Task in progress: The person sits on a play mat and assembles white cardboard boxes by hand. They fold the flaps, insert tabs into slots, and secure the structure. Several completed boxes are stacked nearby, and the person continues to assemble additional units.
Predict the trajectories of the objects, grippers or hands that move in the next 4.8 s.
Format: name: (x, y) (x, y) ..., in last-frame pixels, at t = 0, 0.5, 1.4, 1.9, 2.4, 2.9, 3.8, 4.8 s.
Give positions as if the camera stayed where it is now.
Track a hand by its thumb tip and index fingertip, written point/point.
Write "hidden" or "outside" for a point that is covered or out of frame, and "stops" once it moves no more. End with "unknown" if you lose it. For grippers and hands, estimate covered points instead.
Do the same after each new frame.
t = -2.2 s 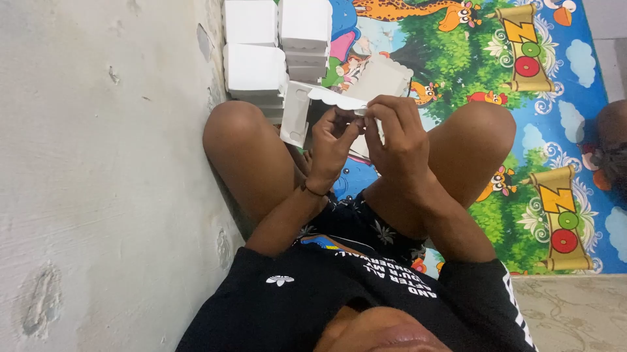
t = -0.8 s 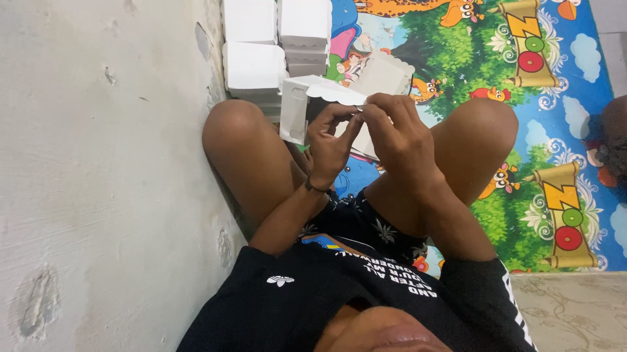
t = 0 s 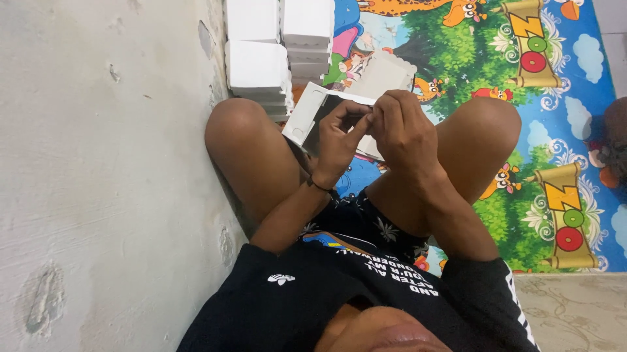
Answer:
white cardboard box with scalloped lid: (331, 119) (335, 116) (346, 136) (350, 141) (352, 142) (357, 148) (373, 132) (357, 135)
left hand: (373, 114)/(373, 112) (369, 112)/(368, 109) (365, 120)/(368, 112) (365, 122)/(372, 115) (364, 120)/(369, 115) (372, 124)/(374, 113) (324, 106)/(323, 99) (348, 117)/(349, 110)
right hand: (382, 98)/(384, 96) (382, 103)/(376, 91) (376, 117)/(367, 113) (379, 114)/(370, 111) (380, 115)/(371, 110) (379, 116)/(372, 107) (409, 101)/(411, 94) (360, 119)/(355, 113)

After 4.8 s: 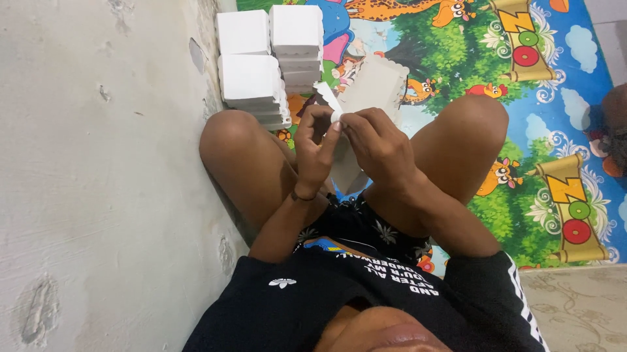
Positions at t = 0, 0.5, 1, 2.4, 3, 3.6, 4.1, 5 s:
white cardboard box with scalloped lid: (345, 139) (345, 138) (340, 132) (346, 140) (346, 139) (340, 137) (337, 131) (332, 127)
left hand: (335, 122)/(336, 115) (334, 118)/(330, 116) (345, 119)/(344, 117) (353, 126)/(354, 123) (354, 125)/(350, 124) (347, 126)/(346, 123) stops
right hand: (347, 123)/(341, 118) (355, 121)/(360, 106) (355, 121)/(365, 99) (363, 122)/(372, 94) (360, 124)/(368, 94) (360, 124)/(368, 98) (356, 127)/(361, 103) (351, 131)/(348, 107)

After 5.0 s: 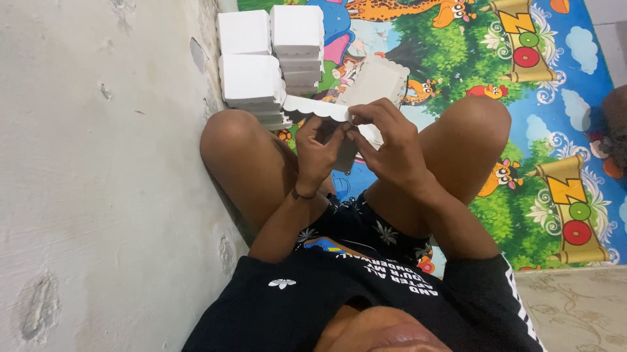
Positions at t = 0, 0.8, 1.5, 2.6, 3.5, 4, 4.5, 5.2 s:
white cardboard box with scalloped lid: (333, 127) (336, 112) (432, 66) (363, 133) (362, 120) (339, 123) (330, 130) (303, 111)
left hand: (347, 125)/(344, 120) (355, 128)/(348, 124) (346, 136)/(320, 80) (343, 120)/(326, 101) (368, 135)/(369, 125) (345, 118)/(354, 134) (353, 123)/(338, 108) (335, 128)/(329, 108)
right hand: (352, 131)/(348, 108) (357, 130)/(355, 108) (486, 87)/(505, 75) (396, 107)/(394, 103) (391, 115)/(387, 101) (349, 139)/(342, 133) (378, 125)/(376, 117) (344, 108)/(363, 84)

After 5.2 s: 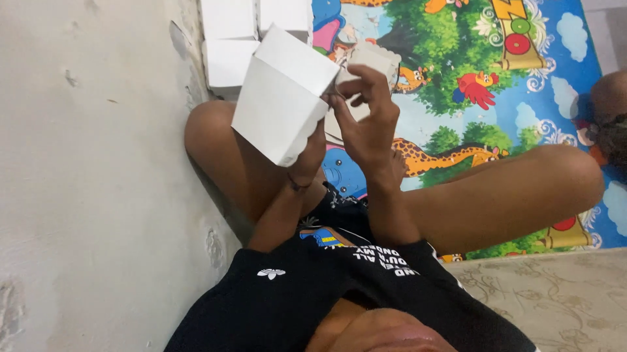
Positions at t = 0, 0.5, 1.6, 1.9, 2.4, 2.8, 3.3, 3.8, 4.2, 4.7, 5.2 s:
white cardboard box with scalloped lid: (289, 96) (280, 113) (275, 109) (280, 113) (281, 98) (277, 114) (280, 113) (272, 111) (274, 110) (289, 106) (289, 107)
left hand: (323, 115)/(317, 93) (313, 104)/(304, 80) (303, 127)/(314, 107) (303, 124)/(310, 107) (323, 118)/(308, 102) (305, 154)/(290, 152) (300, 153)/(288, 146) (289, 140)/(284, 130) (282, 129)/(284, 116) (313, 112)/(312, 100) (313, 120)/(297, 108)
right hand: (331, 93)/(350, 67) (336, 105)/(361, 75) (326, 107)/(351, 77) (332, 103)/(359, 76) (332, 102)/(357, 73) (326, 106)/(352, 72) (329, 105)/(351, 71) (321, 103)/(346, 79) (321, 104)/(317, 98) (325, 95)/(332, 82) (323, 106)/(326, 72)

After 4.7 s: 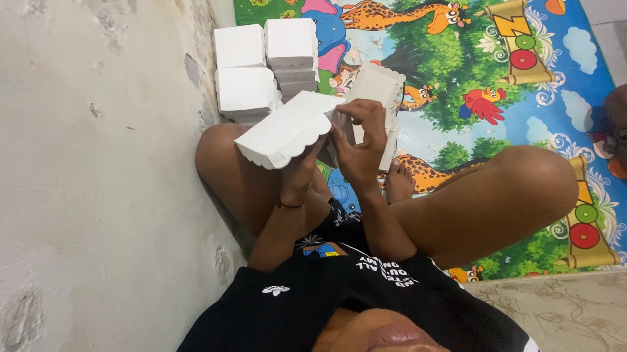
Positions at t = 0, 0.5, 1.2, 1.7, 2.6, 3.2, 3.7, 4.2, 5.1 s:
white cardboard box with scalloped lid: (296, 129) (295, 129) (343, 125) (324, 112) (356, 110) (343, 112) (327, 117) (378, 77) (276, 119)
left hand: (320, 134)/(319, 122) (320, 141)/(305, 129) (297, 118)/(295, 99) (271, 116)/(272, 102) (297, 122)/(303, 110) (303, 138)/(275, 101) (301, 141)/(283, 106) (276, 126)/(256, 108) (221, 167)/(210, 166)
right hand: (329, 118)/(335, 107) (328, 128)/(330, 98) (371, 104)/(353, 99) (385, 110)/(363, 79) (394, 150)/(390, 87) (383, 135)/(384, 90) (359, 129)/(367, 85) (405, 90)/(412, 77) (305, 143)/(311, 127)

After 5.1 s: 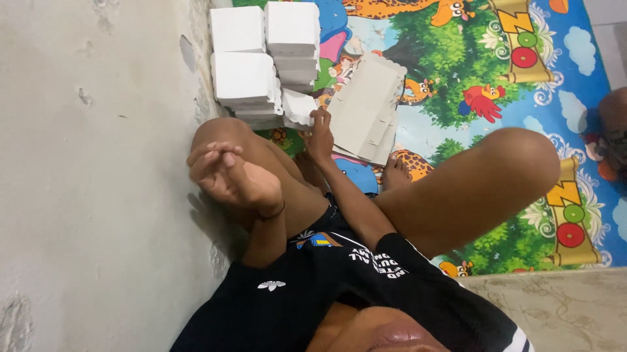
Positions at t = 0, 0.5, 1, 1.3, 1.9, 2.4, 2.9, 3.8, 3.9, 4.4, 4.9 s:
stack of flat cardboard box blanks: (365, 108) (365, 108) (365, 108) (365, 108) (358, 111) (356, 112) (352, 109) (373, 79) (380, 81) (411, 83) (475, 88)
left hand: (221, 156)/(210, 155) (245, 140)/(234, 132) (262, 142)/(257, 134) (274, 137)/(272, 129) (283, 133)/(281, 122) (290, 129)/(289, 117) (293, 131)/(292, 118) (303, 129)/(302, 118) (307, 131)/(309, 121) (326, 296)/(369, 270) outside
right hand: (304, 132)/(311, 116) (300, 131)/(305, 118) (362, 110)/(383, 99) (375, 120)/(399, 124) (375, 121)/(394, 117) (373, 123)/(391, 129) (361, 121)/(372, 125) (400, 94)/(400, 95) (408, 89)/(407, 90) unknown

